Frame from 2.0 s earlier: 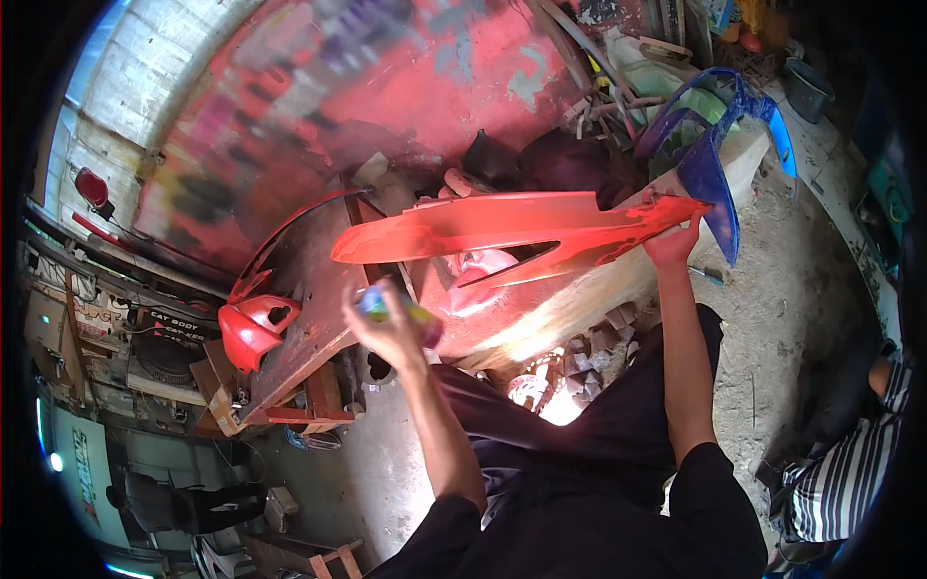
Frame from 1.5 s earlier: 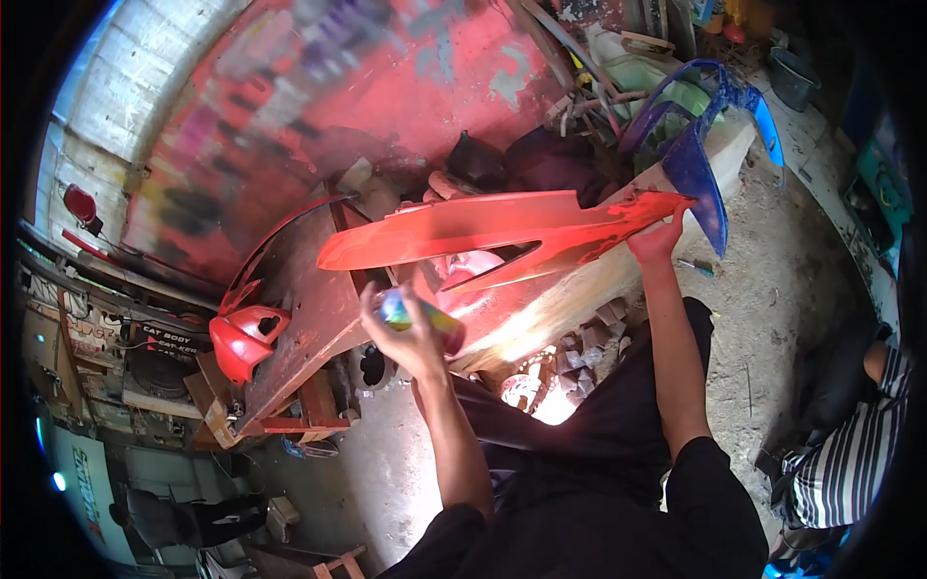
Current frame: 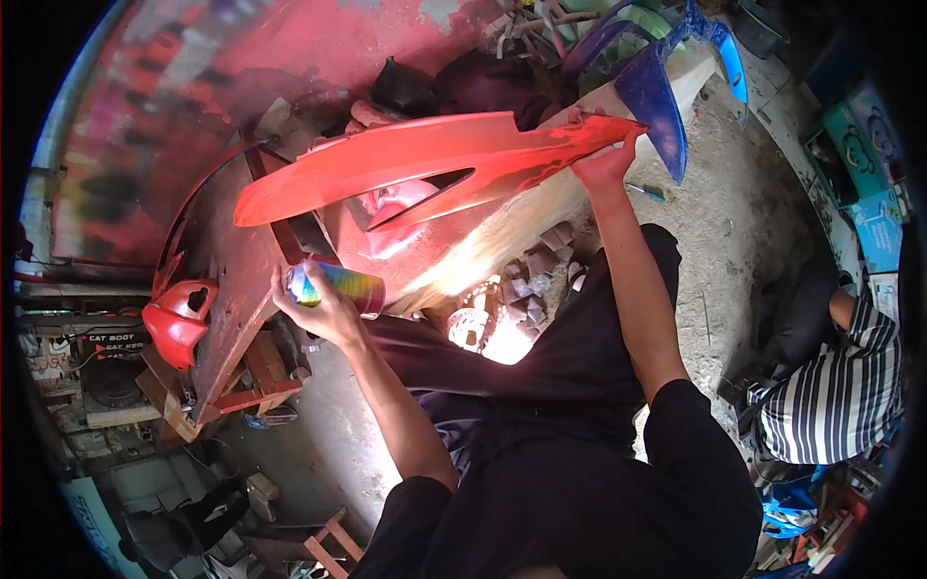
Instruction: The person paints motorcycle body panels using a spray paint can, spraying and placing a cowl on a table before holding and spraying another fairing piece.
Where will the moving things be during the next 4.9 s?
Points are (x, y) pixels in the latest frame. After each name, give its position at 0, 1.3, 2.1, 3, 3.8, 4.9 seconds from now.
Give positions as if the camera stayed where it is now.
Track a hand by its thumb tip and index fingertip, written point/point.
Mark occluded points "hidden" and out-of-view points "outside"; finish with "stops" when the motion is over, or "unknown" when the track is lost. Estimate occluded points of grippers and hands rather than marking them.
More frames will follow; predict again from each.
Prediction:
multicolored spray paint can: (338, 287) (379, 298) (280, 284) (348, 296) (282, 302) (294, 331)
long red motorcycle fairing: (439, 156) (429, 154) (429, 153) (415, 154) (413, 166) (405, 164)
left hand: (309, 264)/(285, 267) (388, 285)/(357, 265) (238, 271)/(225, 278) (356, 273)/(309, 253) (257, 279)/(237, 275) (263, 304)/(239, 299)
right hand: (645, 128)/(600, 109) (639, 127)/(595, 108) (636, 127)/(597, 110) (623, 131)/(592, 120) (639, 132)/(598, 113) (641, 132)/(597, 113)

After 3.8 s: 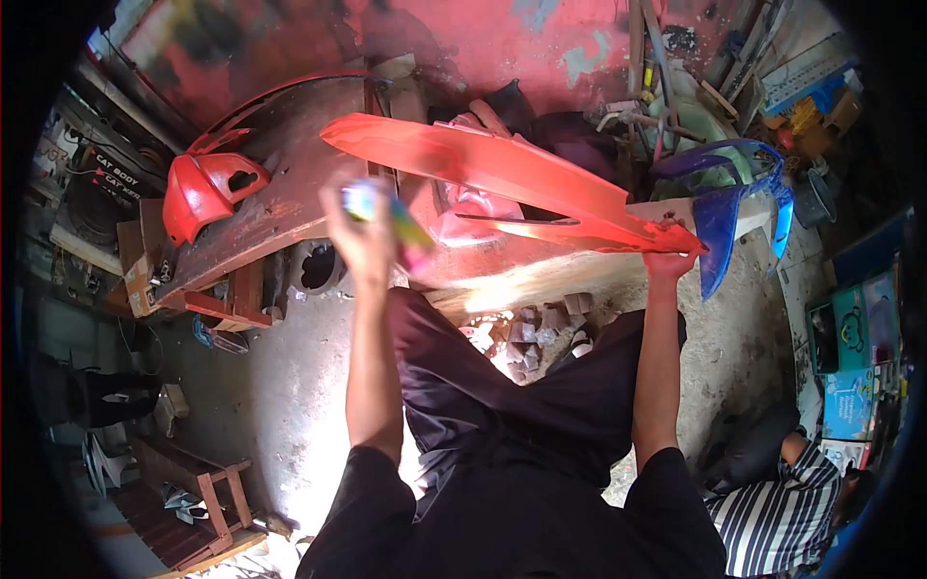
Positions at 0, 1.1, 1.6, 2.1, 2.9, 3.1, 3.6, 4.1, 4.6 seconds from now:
multicolored spray paint can: (391, 224) (386, 258) (362, 251) (345, 235) (271, 223) (383, 240) (442, 260) (455, 258) (482, 276)
left hand: (383, 188)/(357, 172) (371, 215)/(344, 195) (340, 210)/(320, 199) (332, 195)/(316, 186) (226, 219)/(224, 226) (376, 200)/(363, 176) (431, 216)/(409, 193) (440, 210)/(417, 193) (473, 229)/(446, 207)

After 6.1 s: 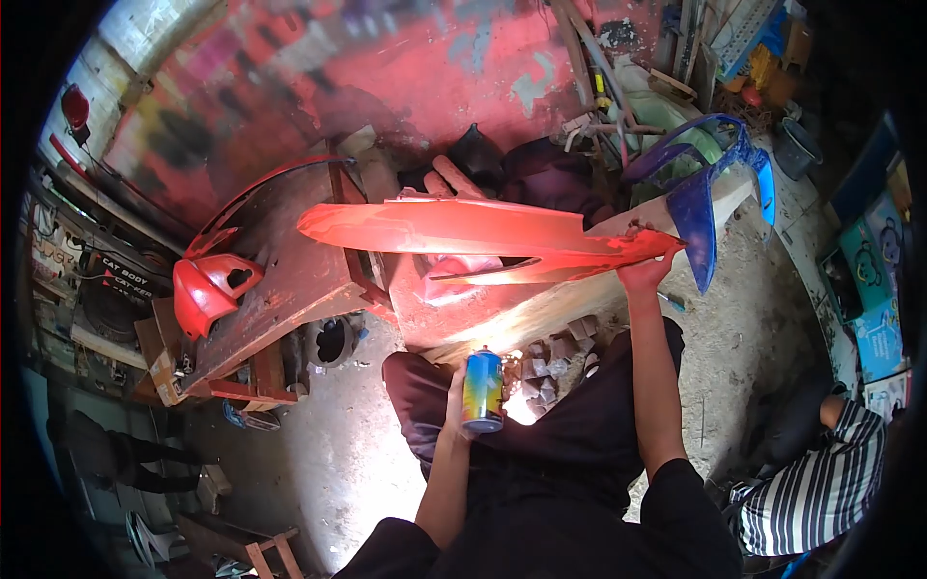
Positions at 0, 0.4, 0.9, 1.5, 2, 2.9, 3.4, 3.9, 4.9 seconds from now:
multicolored spray paint can: (482, 391) (469, 382) (448, 392) (352, 299) (347, 295) (362, 335) (481, 386) (501, 367) (454, 336)
long red motorcycle fairing: (492, 236) (497, 237) (512, 249) (505, 249) (504, 249) (509, 262) (511, 260) (509, 262) (501, 257)
left hand: (461, 361)/(501, 364) (436, 356)/(477, 353) (427, 373)/(447, 360) (314, 296)/(342, 267) (307, 293)/(332, 268) (328, 320)/(358, 308) (477, 366)/(461, 342) (516, 360)/(476, 318) (464, 317)/(423, 290)
right hand: (682, 244)/(649, 223) (684, 243)/(652, 222) (711, 238)/(683, 211) (714, 244)/(682, 216) (716, 240)/(693, 210) (719, 249)/(692, 234) (719, 254)/(691, 238) (717, 255)/(688, 239) (702, 253)/(672, 238)

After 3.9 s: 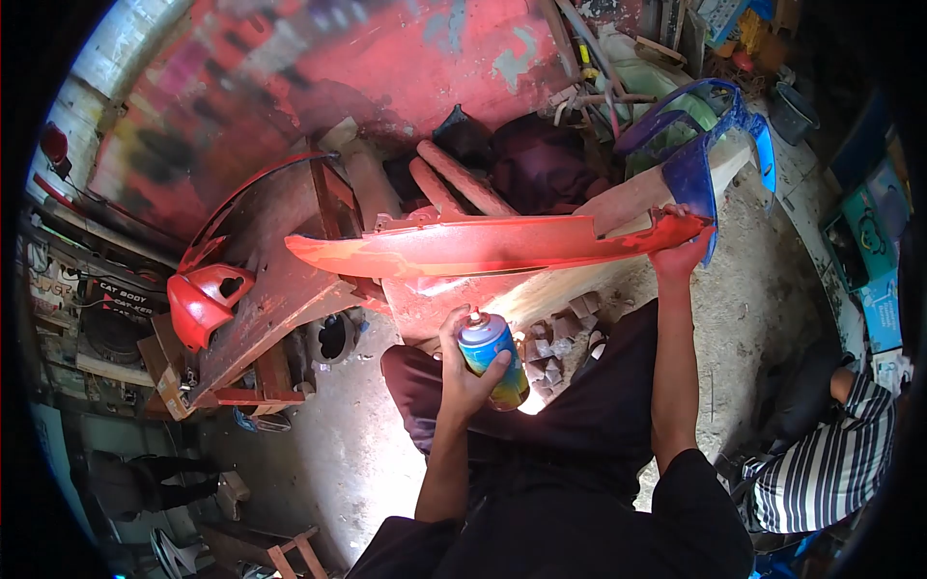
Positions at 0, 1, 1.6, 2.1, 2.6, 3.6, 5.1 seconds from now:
multicolored spray paint can: (494, 360) (442, 332) (464, 347) (392, 356) (389, 363) (418, 355) (431, 385)
left hand: (509, 353)/(464, 310) (451, 312)/(406, 287) (473, 327)/(437, 307) (384, 331)/(346, 325) (391, 345)/(347, 330) (417, 340)/(355, 324) (436, 374)/(374, 354)
right hand: (718, 227)/(687, 211) (703, 226)/(670, 211) stops

